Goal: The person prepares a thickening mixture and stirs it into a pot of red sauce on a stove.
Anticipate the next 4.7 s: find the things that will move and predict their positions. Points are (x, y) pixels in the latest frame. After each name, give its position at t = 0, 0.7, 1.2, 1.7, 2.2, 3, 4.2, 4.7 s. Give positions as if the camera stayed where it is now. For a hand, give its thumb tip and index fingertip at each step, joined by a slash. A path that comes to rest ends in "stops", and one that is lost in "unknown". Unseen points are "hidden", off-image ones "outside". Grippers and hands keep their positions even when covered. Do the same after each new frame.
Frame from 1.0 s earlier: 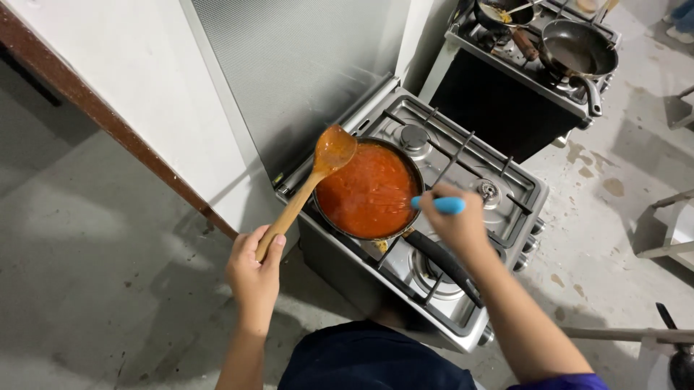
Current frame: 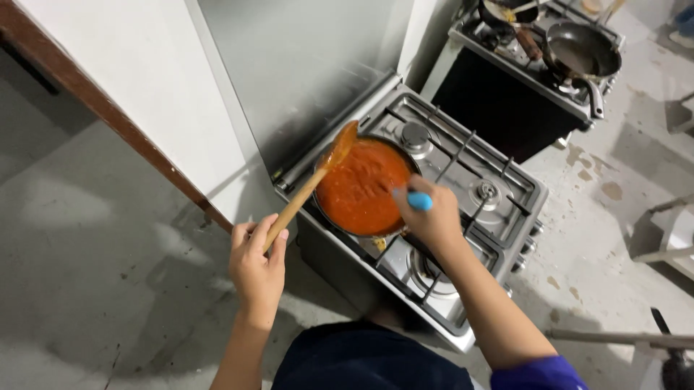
whisk with blue handle: (397, 193) (391, 182) (377, 178) (372, 190) (376, 159) (384, 135) (372, 146) (387, 143)
right hand: (396, 192)/(405, 200) (388, 180)/(401, 186) (375, 176)/(388, 181) (372, 180)/(382, 185) (376, 153)/(385, 158) (387, 119)/(392, 128) (375, 129)/(379, 133) (386, 131)/(392, 134)

